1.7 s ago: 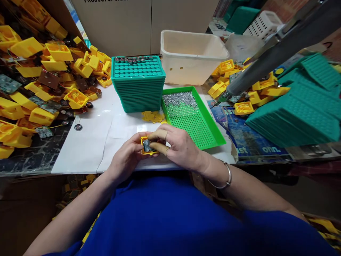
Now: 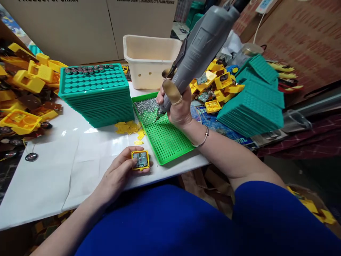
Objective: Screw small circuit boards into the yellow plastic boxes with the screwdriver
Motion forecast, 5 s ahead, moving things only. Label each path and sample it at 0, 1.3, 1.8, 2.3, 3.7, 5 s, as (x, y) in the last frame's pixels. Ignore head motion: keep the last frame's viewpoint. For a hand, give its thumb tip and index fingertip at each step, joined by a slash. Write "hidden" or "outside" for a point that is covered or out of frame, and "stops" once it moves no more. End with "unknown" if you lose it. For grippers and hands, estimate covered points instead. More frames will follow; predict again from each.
yellow plastic box: (141, 160) (139, 160) (139, 160) (112, 161) (108, 164) (103, 163)
left hand: (139, 157)/(143, 150) (139, 159)/(142, 150) (141, 157)/(141, 150) (114, 156)/(120, 154) (120, 172)/(112, 153) (113, 169)/(104, 152)

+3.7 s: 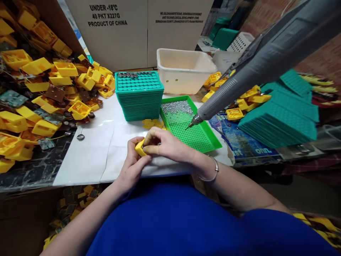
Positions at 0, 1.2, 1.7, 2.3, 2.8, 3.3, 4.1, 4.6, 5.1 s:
yellow plastic box: (141, 148) (138, 146) (145, 151) (135, 153) (142, 153) (143, 151) (150, 152) (153, 156) (156, 151)
small yellow battery cover: hidden hidden hidden (154, 133) (151, 151) (154, 151) (152, 150) (152, 153) (157, 147)
left hand: (151, 155)/(144, 140) (146, 152)/(138, 138) (149, 153)/(149, 145) (137, 148)/(140, 144) (144, 150)/(147, 145) (145, 147)/(147, 143) (154, 152)/(154, 144) (157, 159)/(158, 150) (164, 147)/(160, 145)
right hand: (143, 151)/(146, 147) (140, 142)/(141, 144) (143, 150)/(149, 141) (159, 137)/(158, 139) (152, 153)/(153, 155) (156, 152)/(154, 152) (155, 150)/(152, 148) (149, 154)/(153, 150) unknown

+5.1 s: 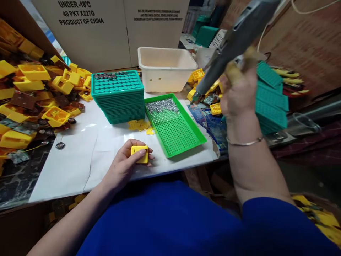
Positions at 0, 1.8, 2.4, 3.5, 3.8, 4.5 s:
grey electric screwdriver: (234, 44) (196, 72) hidden (213, 66) stops
yellow plastic box: (140, 154) (145, 150) (128, 162) hidden hidden hidden
yellow plastic box: (56, 116) (56, 116) (56, 116) (117, 167) (118, 178) (127, 166)
small circuit board: hidden hidden hidden (108, 150) (116, 155) (116, 155)
small yellow battery cover: (140, 149) (144, 145) (128, 156) hidden hidden hidden
left hand: (147, 150)/(144, 148) (148, 146)/(148, 142) (129, 158)/(132, 154) (111, 178)/(116, 174) (111, 190)/(118, 185) (126, 173)/(125, 169)

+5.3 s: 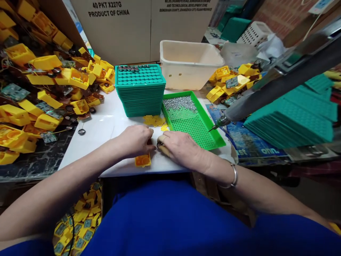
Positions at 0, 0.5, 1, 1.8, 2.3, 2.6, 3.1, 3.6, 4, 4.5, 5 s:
yellow plastic box: (143, 160) (143, 160) (145, 159) (142, 149) (143, 157) (145, 164) (145, 148) (148, 147) (149, 152) (151, 152) (156, 149)
small circuit board: (150, 142) (144, 135) (141, 140) (148, 136) (142, 133) (153, 141) (157, 159) (152, 165) (149, 155) (151, 153) (155, 150)
small round black speaker: (159, 145) (158, 149) (150, 149) hidden hidden (145, 168) (149, 150) (152, 151) hidden hidden hidden
left hand: (153, 146)/(147, 143) (140, 132)/(146, 129) (145, 168)/(142, 149) (152, 155)/(143, 141) (146, 161)/(146, 146) (152, 166)/(152, 153) (148, 147)/(148, 138) (154, 150)/(150, 139) (150, 152)/(154, 142) (151, 153)/(157, 141) (154, 149)/(158, 140)
right hand: (159, 146)/(162, 147) (163, 146)/(162, 150) (150, 151)/(149, 151) (151, 154)/(148, 153) (156, 145)/(150, 128) (155, 143)/(149, 130) (161, 163)/(154, 157) (162, 173)/(155, 172) (152, 155)/(147, 152) (148, 157)/(148, 153) unknown

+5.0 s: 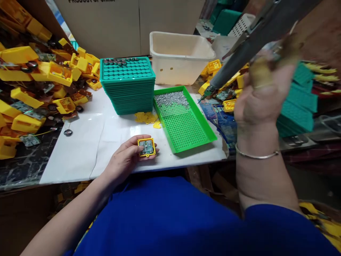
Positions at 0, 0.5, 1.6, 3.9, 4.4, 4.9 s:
grey electric screwdriver: (253, 41) (238, 42) (223, 48) (283, 44) (288, 49) (288, 49)
yellow plastic box: (147, 148) (158, 144) (158, 144) (158, 143) (137, 142) (131, 144)
small circuit board: (147, 148) (157, 145) (158, 145) (158, 143) hidden hidden
left hand: (145, 147)/(150, 138) (159, 143)/(160, 136) (160, 143)/(161, 136) (159, 144)/(161, 137) (140, 137)/(143, 133) (129, 143)/(132, 136)

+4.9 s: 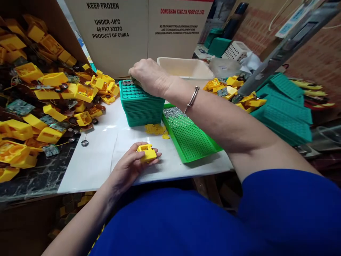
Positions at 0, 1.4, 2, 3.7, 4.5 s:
left hand: (147, 152)/(147, 145) (152, 158)/(142, 142) (152, 159)/(145, 143) (155, 159)/(148, 143) (150, 150)/(148, 147)
right hand: (135, 80)/(136, 85) (142, 146)/(142, 146) (144, 153)/(145, 152) (151, 148)/(148, 148) (155, 78)/(149, 82)

